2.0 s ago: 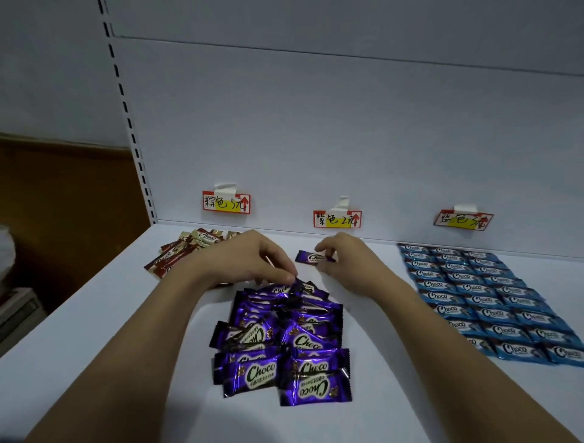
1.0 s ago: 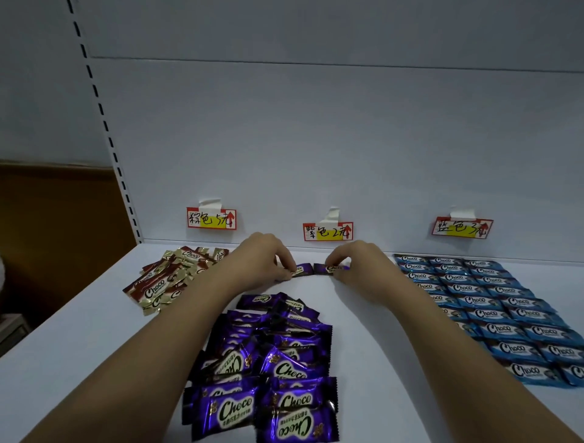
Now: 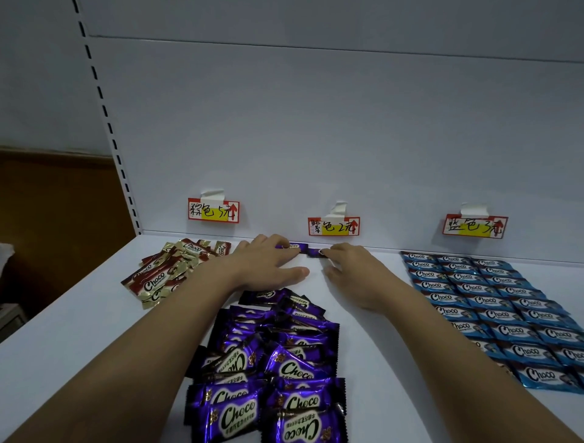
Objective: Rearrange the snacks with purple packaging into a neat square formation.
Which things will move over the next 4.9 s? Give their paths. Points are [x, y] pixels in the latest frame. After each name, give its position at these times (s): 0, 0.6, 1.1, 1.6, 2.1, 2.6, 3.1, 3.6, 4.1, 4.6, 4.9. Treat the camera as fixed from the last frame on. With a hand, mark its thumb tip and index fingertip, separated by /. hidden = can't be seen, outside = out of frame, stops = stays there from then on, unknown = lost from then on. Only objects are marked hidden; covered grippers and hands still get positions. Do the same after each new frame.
purple Choco packet: [263, 296] [263, 296] [278, 258] [283, 281] [284, 277] [288, 280] [285, 262] [286, 261] [291, 258] stops
purple Choco packet: hidden hidden [304, 285] [335, 284] [335, 287] [336, 280] [349, 255] [354, 254] [359, 257] stops
left hand: [306, 268]/[302, 248] [277, 280]/[286, 275] [275, 262]/[274, 253] [276, 266]/[287, 258] [279, 258]/[293, 254] [288, 281]/[293, 270] [283, 264]/[290, 261] [297, 287]/[294, 261] [303, 277]/[298, 254] [301, 303]/[309, 299] [295, 295]/[300, 296]
right hand: [327, 262]/[320, 254] [313, 265]/[309, 271] [306, 270]/[306, 274] [332, 263]/[332, 264] [352, 260]/[335, 260] [330, 281]/[328, 271] [356, 251]/[346, 248] [345, 265]/[342, 251] [326, 281]/[325, 262] [313, 276]/[311, 282] [306, 293]/[304, 298]

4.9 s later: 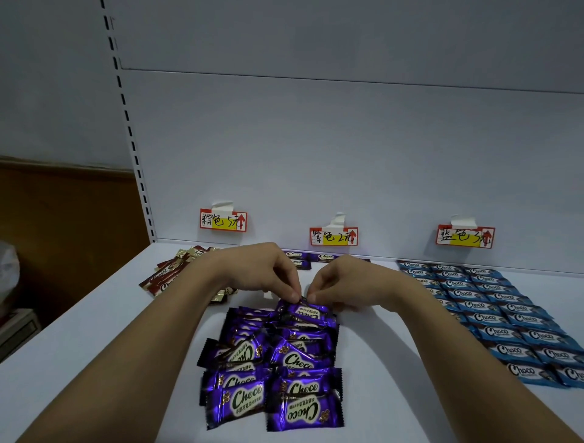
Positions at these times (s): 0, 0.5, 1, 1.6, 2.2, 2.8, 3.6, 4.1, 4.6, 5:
purple Choco packet: [301, 304] [290, 258] [275, 235] [282, 233] [286, 249] [288, 254] [287, 286] [293, 266] [326, 265] [326, 265]
purple Choco packet: [308, 312] [309, 313] [317, 283] [329, 266] [332, 295] [337, 286] [331, 267] [322, 263] [331, 246] [361, 263]
left hand: [298, 297]/[302, 298] [278, 250]/[284, 249] [270, 247]/[278, 243] [287, 241]/[287, 240] [284, 247]/[286, 242] [286, 261]/[288, 244] [284, 290]/[293, 281] [288, 274]/[294, 262] [310, 254]/[310, 244] [315, 276]/[318, 259]
right hand: [308, 296]/[306, 301] [308, 303]/[307, 306] [310, 280]/[315, 281] [333, 276]/[328, 267] [320, 291]/[317, 276] [340, 280]/[334, 268] [334, 272]/[323, 262] [321, 249]/[313, 246] [334, 256]/[329, 243] [361, 271]/[355, 262]

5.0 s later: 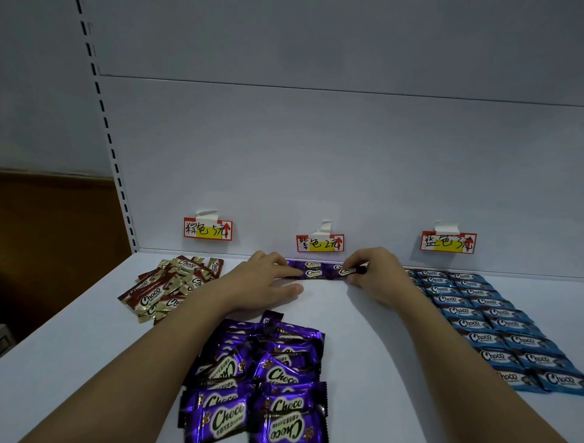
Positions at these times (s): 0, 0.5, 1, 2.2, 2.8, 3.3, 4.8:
purple Choco packet: hidden hidden hidden [246, 276] [282, 272] [276, 288] [277, 281]
purple Choco packet: hidden hidden hidden [281, 299] [310, 287] [326, 306] [306, 282]
left hand: [301, 285]/[304, 268] [297, 278]/[302, 266] [273, 274]/[282, 269] [247, 273]/[246, 266] [279, 277]/[287, 258] [274, 287]/[265, 274] [284, 282]/[288, 279]
right hand: [348, 279]/[342, 270] [340, 272]/[335, 266] [279, 286]/[273, 286] [277, 290]/[284, 291] [312, 277]/[315, 282] [326, 275]/[307, 274] [294, 283]/[294, 285]

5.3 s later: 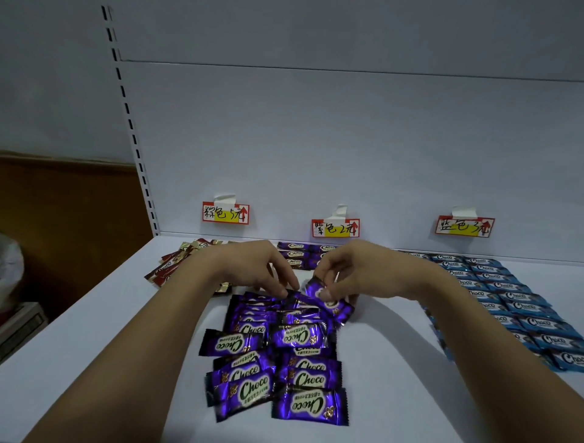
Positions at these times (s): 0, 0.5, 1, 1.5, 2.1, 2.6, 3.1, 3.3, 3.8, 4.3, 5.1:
purple Choco packet: [328, 300] [345, 273] [337, 269] [359, 246] [360, 264] [363, 267] stops
purple Choco packet: hidden [283, 293] [294, 259] [298, 253] [290, 247] [286, 268] [293, 279] [292, 276] stops
purple Choco packet: hidden hidden hidden hidden hidden hidden hidden hidden hidden [300, 307] [295, 275]
purple Choco packet: hidden hidden hidden hidden hidden hidden hidden hidden hidden [320, 301] [343, 296]
left hand: [289, 292]/[302, 289] [281, 291]/[296, 285] [282, 241]/[284, 242] [295, 249]/[299, 242] [289, 240]/[287, 234] [283, 270]/[291, 260] [287, 280]/[294, 273] [288, 276]/[294, 272] [307, 287]/[308, 286] [306, 304]/[312, 302] [288, 274]/[292, 271]
right hand: [318, 298]/[317, 284] [345, 270]/[340, 261] [341, 269]/[338, 265] [358, 252]/[354, 236] [363, 265]/[365, 262] [326, 259]/[320, 261] [338, 289]/[321, 285] [338, 289]/[320, 284] [327, 288]/[317, 291] [317, 302]/[323, 298] [341, 296]/[340, 291]

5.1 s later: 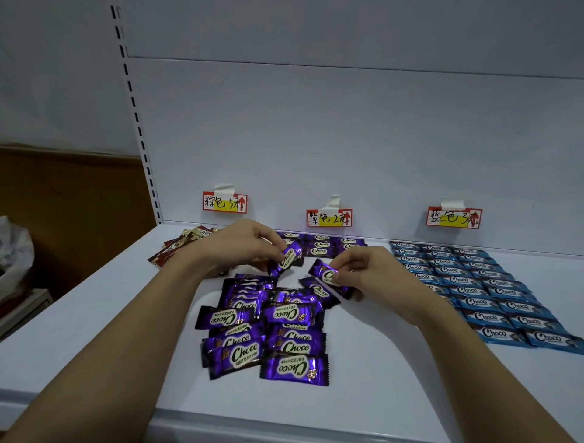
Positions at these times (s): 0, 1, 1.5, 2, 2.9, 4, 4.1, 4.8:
purple Choco packet: [287, 258] [312, 251] [312, 260] [320, 263] hidden [317, 259] stops
purple Choco packet: [332, 278] [356, 239] [360, 258] [358, 265] hidden hidden hidden hidden
purple Choco packet: hidden hidden hidden hidden hidden [287, 238] [286, 253] [285, 272]
purple Choco packet: hidden hidden hidden hidden hidden [326, 249] [335, 256] [326, 276]
left hand: [281, 257]/[285, 255] [312, 246]/[317, 241] [313, 256]/[319, 251] [319, 264]/[328, 261] [292, 297]/[297, 291] [281, 241]/[274, 232] [281, 253]/[277, 243] [286, 273]/[291, 267]
right hand: [330, 278]/[329, 273] [354, 237]/[355, 231] [359, 254]/[355, 252] [355, 260]/[354, 258] [303, 279]/[299, 279] [325, 241]/[328, 244] [330, 245]/[332, 246] [323, 280]/[318, 273]

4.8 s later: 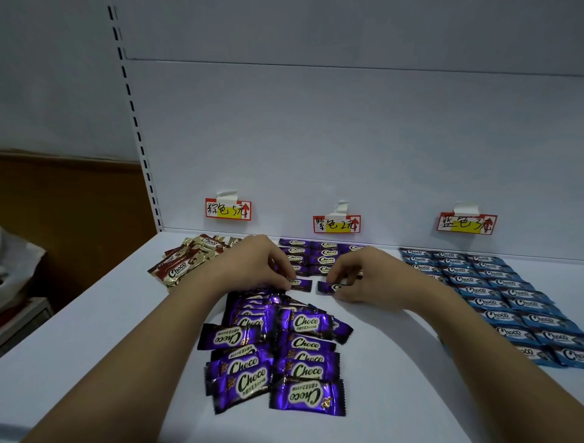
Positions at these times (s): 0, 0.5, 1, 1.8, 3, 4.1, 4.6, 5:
purple Choco packet: [306, 322] [306, 322] [307, 325] [285, 262] [288, 252] [271, 284] [284, 288] [284, 290]
purple Choco packet: hidden hidden hidden [298, 310] [383, 262] [353, 279] hidden hidden
left hand: [293, 285]/[299, 278] [295, 283]/[298, 277] [317, 331]/[322, 315] [285, 261]/[287, 255] [289, 248]/[292, 246] [268, 281]/[276, 278] [284, 285]/[287, 279] [287, 285]/[289, 282]
right hand: [333, 292]/[327, 285] [319, 284]/[314, 277] [320, 272]/[316, 275] [294, 306]/[302, 304] [377, 250]/[363, 253] [332, 289]/[328, 281] [326, 278]/[323, 274] [325, 274]/[319, 272]

